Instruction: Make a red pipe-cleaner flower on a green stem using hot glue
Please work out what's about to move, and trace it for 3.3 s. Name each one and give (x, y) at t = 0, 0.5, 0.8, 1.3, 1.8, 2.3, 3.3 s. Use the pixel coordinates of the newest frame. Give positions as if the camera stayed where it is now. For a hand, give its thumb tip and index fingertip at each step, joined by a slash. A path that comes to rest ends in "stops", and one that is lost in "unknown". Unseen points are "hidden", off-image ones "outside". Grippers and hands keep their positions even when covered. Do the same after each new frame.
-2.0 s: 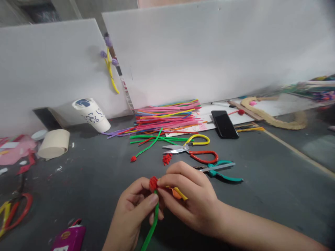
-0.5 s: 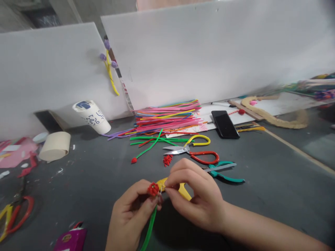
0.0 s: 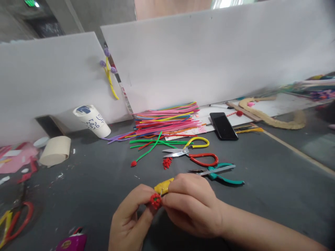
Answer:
red pipe-cleaner flower on green stem: (155, 203) (158, 220) (159, 218) (153, 212) (137, 209) (125, 209) (155, 209)
yellow hot glue gun: (165, 186) (165, 186) (165, 186) (165, 186) (174, 189) (186, 177) (201, 201)
left hand: (159, 200)/(160, 206) (161, 204)/(159, 201) (161, 202)/(160, 198) (157, 195)/(155, 197) (139, 184)/(137, 187) (128, 184)/(124, 184) (154, 189)/(153, 188)
right hand: (168, 203)/(161, 205) (165, 200)/(158, 199) (163, 198)/(158, 196) (169, 187)/(163, 187) (177, 197)/(184, 196) (184, 196)/(181, 185) (187, 205)/(200, 217)

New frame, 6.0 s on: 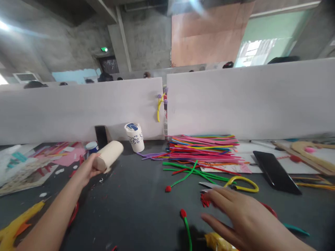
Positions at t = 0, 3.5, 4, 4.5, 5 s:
yellow hot glue gun: (220, 243) hidden hidden outside outside
beige tissue roll: (109, 155) (140, 166) stops
piece of beige tissue: hidden outside outside (272, 246) (271, 237)
right hand: (203, 214)/(202, 205) outside outside/(267, 248) (262, 235)/(267, 248) (278, 239)/(275, 232)

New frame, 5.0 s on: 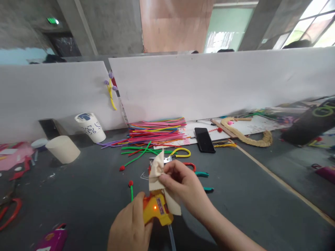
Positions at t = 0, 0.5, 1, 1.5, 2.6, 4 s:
yellow hot glue gun: (157, 206) (158, 205) (155, 199) (156, 208) (161, 223) (167, 233)
piece of beige tissue: (159, 178) (160, 178) (170, 172) (159, 187) (168, 210) (168, 207)
left hand: (143, 210)/(143, 196) (153, 215)/(147, 196) (145, 206)/(142, 192) (150, 217)/(146, 197) (142, 214)/(150, 202) (150, 218)/(155, 213)
right hand: (160, 177)/(165, 175) (156, 176)/(163, 178) (170, 168)/(171, 167) (160, 190)/(162, 187) (162, 208)/(167, 207) (171, 209)/(178, 210)

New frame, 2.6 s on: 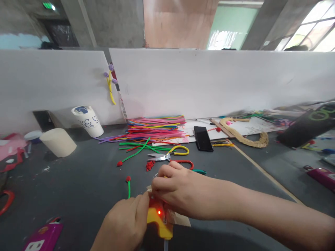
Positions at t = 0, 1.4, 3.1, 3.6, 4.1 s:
yellow hot glue gun: (159, 218) (165, 227) hidden (151, 211) (129, 186)
piece of beige tissue: (166, 206) (167, 202) (169, 187) (167, 196) (183, 174)
left hand: (140, 208)/(149, 197) (148, 213)/(153, 207) unknown
right hand: (161, 203)/(166, 202) (170, 204)/(177, 205) (170, 186)/(164, 182) (171, 196)/(163, 192) (187, 172)/(180, 172)

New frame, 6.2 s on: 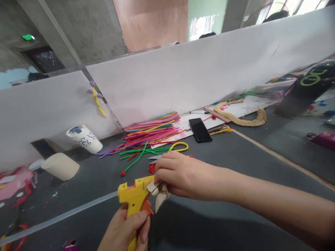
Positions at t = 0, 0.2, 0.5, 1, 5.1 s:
yellow hot glue gun: hidden (137, 196) (136, 194) (133, 189) hidden
piece of beige tissue: (159, 192) (159, 193) (158, 190) (164, 148) (163, 168)
right hand: (161, 184)/(159, 186) (159, 185)/(163, 189) (157, 184)/(162, 190) (164, 147)/(161, 149) (164, 165)/(162, 161)

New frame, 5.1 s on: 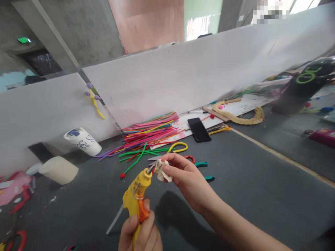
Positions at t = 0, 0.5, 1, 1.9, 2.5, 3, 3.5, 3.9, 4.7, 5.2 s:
yellow hot glue gun: hidden hidden hidden (144, 204) (132, 208) (131, 202) (128, 201) (132, 205) (133, 203) (136, 205)
piece of beige tissue: (163, 170) (159, 170) (175, 151) (149, 191) (156, 174) (147, 186) (167, 171) (141, 200) (166, 166) (144, 193)
right hand: (163, 167)/(162, 162) (157, 177)/(159, 168) (176, 151)/(173, 151) (152, 187)/(149, 198) (158, 171)/(157, 180) (154, 186)/(147, 187) (169, 171)/(164, 171) (145, 198)/(142, 202) (166, 166)/(163, 172) (149, 195)/(141, 201)

